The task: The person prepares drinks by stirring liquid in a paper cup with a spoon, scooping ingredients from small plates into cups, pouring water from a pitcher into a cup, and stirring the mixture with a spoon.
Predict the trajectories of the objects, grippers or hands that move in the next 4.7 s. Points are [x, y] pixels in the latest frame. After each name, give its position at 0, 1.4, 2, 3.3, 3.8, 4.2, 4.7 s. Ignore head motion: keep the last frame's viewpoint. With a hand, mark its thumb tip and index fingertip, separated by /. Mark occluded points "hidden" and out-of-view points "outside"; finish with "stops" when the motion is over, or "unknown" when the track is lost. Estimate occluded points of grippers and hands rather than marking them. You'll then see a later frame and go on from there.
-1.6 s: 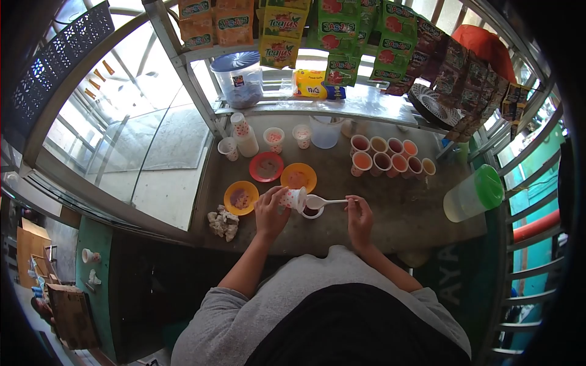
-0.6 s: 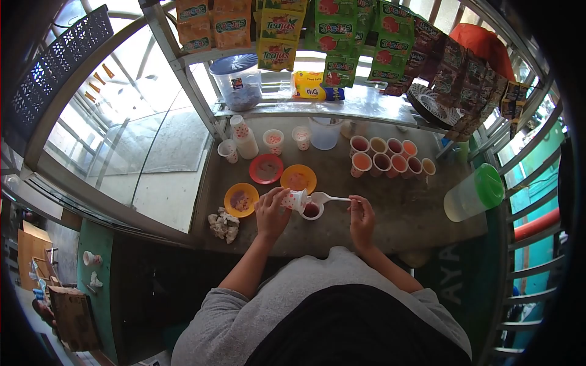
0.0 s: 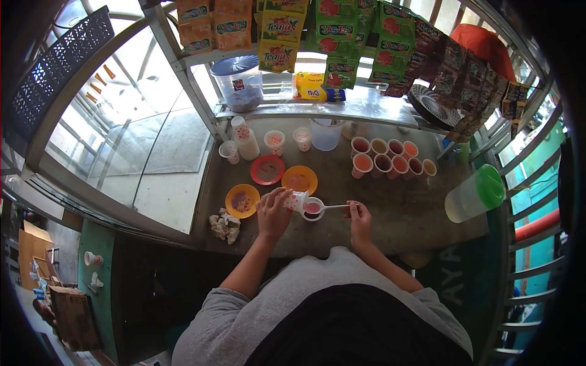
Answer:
white paper cup with red dots: [295, 201] [295, 200] [299, 204] [280, 211] stops
white plastic spoon: [330, 207] [330, 205] [332, 206] [319, 203] stops
left hand: [289, 208]/[291, 190] [288, 206]/[291, 189] [290, 207]/[299, 196] [284, 225]/[275, 204] [282, 231]/[265, 198] [273, 228]/[262, 201] [313, 227]/[310, 196]
right hand: [353, 202]/[347, 202] [354, 203]/[349, 202] [353, 202]/[348, 202] [325, 198]/[323, 198] [326, 201]/[323, 201] stops

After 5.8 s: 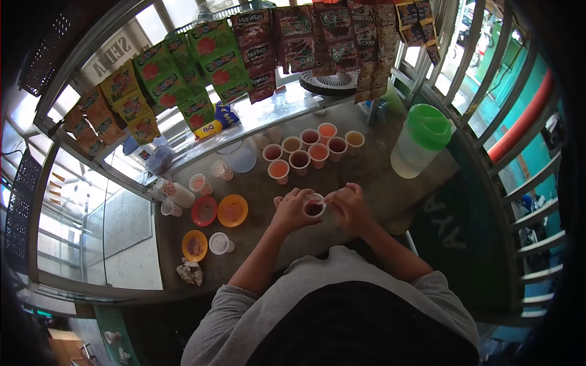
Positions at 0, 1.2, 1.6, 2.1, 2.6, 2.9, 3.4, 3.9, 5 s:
white paper cup with red dots: [221, 243] [221, 243] [218, 240] [218, 250] [304, 194] [334, 179] [369, 189] [371, 186] [380, 185]
white plastic spoon: [321, 201] [324, 184] [323, 186] [328, 191] stops
clear pitcher with green lid: [421, 141] [421, 141] [421, 141] [421, 141] [421, 141] [420, 139] [411, 144] [407, 150] [410, 156]
left hand: [320, 224]/[312, 195] [295, 215]/[262, 196] [236, 229]/[203, 246] [230, 240]/[201, 247] [325, 196]/[319, 191] [347, 185]/[315, 177] [375, 199]/[360, 165] [378, 192]/[369, 169] [390, 193]/[381, 172]
right hand: [332, 202]/[328, 199] [335, 171]/[334, 171] [335, 176]/[333, 175] [347, 181]/[344, 170] [457, 144]/[450, 145] [443, 127]/[442, 121] [428, 119]/[418, 115] [421, 130]/[415, 115] [419, 140]/[417, 120]

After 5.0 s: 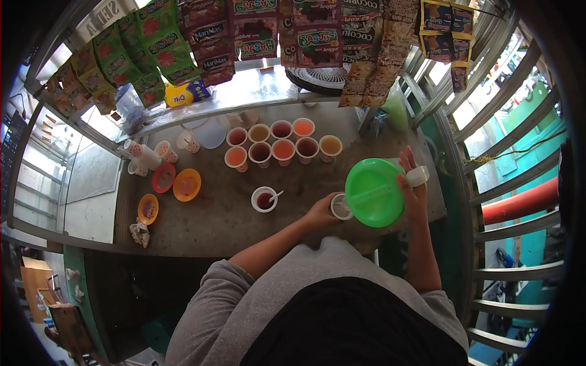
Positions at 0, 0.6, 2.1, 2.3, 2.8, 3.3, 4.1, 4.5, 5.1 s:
white paper cup with red dots: [342, 207] [341, 208] [293, 177] [291, 191] [275, 202] [270, 202] [269, 198] [267, 198] [253, 194]
clear pitcher with green lid: [379, 192] [389, 177] [405, 176] stops
left hand: [346, 222]/[346, 193] [346, 222]/[346, 193] [207, 202]/[214, 211] [202, 213]/[206, 214] [204, 214]/[209, 213] [201, 213]/[207, 215] stops
right hand: [398, 178]/[406, 152] [416, 162]/[418, 146] [287, 190]/[300, 169] [289, 203]/[305, 183] [282, 214]/[292, 193] [279, 212]/[287, 193] [280, 209]/[284, 187] [281, 209]/[281, 188] [276, 201]/[261, 182]

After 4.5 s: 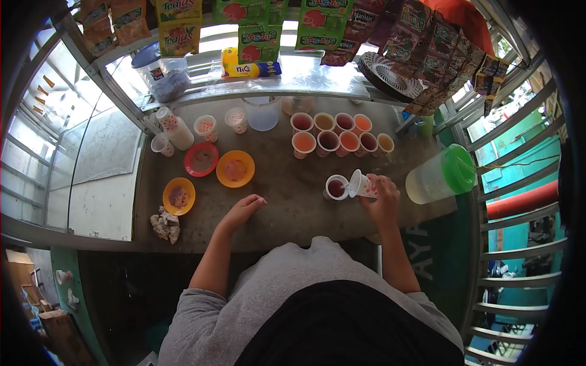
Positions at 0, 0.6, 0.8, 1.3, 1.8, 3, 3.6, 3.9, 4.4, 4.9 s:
white paper cup with red dots: [363, 185] [353, 181] [374, 172] [368, 202] [380, 210] [371, 212] [370, 215] [371, 217] [380, 205] [372, 209]
clear pitcher with green lid: [440, 174] [440, 174] [440, 174] [440, 174] [439, 173] [419, 190] [418, 197] [418, 197] [428, 187] [428, 195]
left hand: [262, 201]/[265, 205] [262, 199]/[266, 205] [271, 199]/[271, 200] [368, 219]/[370, 187] [389, 224]/[378, 201] [376, 224]/[365, 205] [376, 226]/[367, 207] [378, 228]/[368, 208] [390, 217]/[378, 195] [380, 220]/[371, 199]
right hand: [362, 197]/[370, 176] [361, 188]/[355, 170] [372, 185]/[383, 164] [377, 213]/[376, 190] [472, 191]/[465, 187] [443, 178]/[433, 166] [432, 189]/[425, 175] [431, 188]/[424, 175] [451, 173]/[442, 163] [441, 183]/[435, 171]

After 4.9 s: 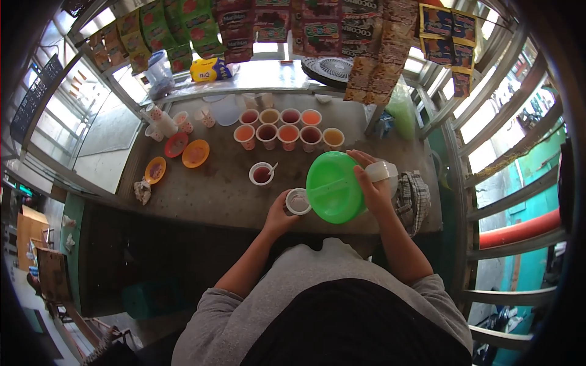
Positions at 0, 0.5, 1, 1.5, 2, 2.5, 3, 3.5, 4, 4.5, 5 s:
white paper cup with red dots: [299, 202] [290, 192] [246, 179] [243, 175] [246, 166] [228, 170] [204, 191] stops
white plastic spoon: [274, 167] [274, 167] [274, 167] [274, 167] [274, 167] [274, 167] [274, 167] [267, 165] [254, 162] [262, 165] [268, 169]
clear pitcher with green lid: [347, 187] [365, 169] [402, 168] [402, 168] [403, 167] [403, 167] [400, 171] stops
left hand: [303, 214]/[296, 190] [300, 205]/[286, 180] [253, 188]/[239, 172] [247, 183]/[241, 165] [248, 172]/[248, 158] [239, 177]/[219, 159] [216, 196]/[190, 186] [200, 209]/[182, 189] [190, 182]/[192, 175] [177, 174]/[177, 171] [153, 185]/[138, 174]
right hand: [355, 169]/[350, 155] [393, 147]/[380, 139] [444, 159]/[433, 152] [444, 159]/[432, 153] [444, 162]/[433, 153] [443, 166]/[429, 156] [334, 205]/[335, 199] [272, 164]/[274, 159] [255, 161]/[256, 159] [262, 165]/[266, 161] [266, 166]/[268, 157]

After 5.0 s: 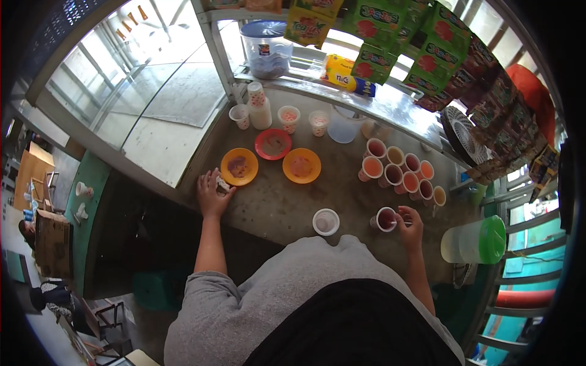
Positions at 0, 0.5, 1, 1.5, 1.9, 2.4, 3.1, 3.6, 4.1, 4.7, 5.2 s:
crumpled white tissue wad: [220, 185] [221, 191] [296, 204] [321, 195] [326, 192] [326, 198] [234, 198] [218, 188] [217, 196] stops
left hand: [234, 188]/[215, 168] [223, 195]/[220, 189] [295, 209]/[299, 202] [321, 203]/[325, 193] [331, 206]/[334, 199] [328, 201]/[332, 194] [237, 196]/[238, 193] [229, 189]/[221, 177] [278, 204]/[275, 199] [353, 237]/[347, 237] [357, 256]/[353, 262]
right hand: [397, 216]/[401, 207] [398, 216]/[403, 208] [395, 221]/[400, 213] [398, 228]/[402, 220] [400, 222]/[401, 212] [396, 218]/[398, 208] [398, 217]/[398, 207] [398, 215]/[398, 210] [402, 218]/[402, 213] [404, 221]/[401, 220] [405, 211]/[402, 210]

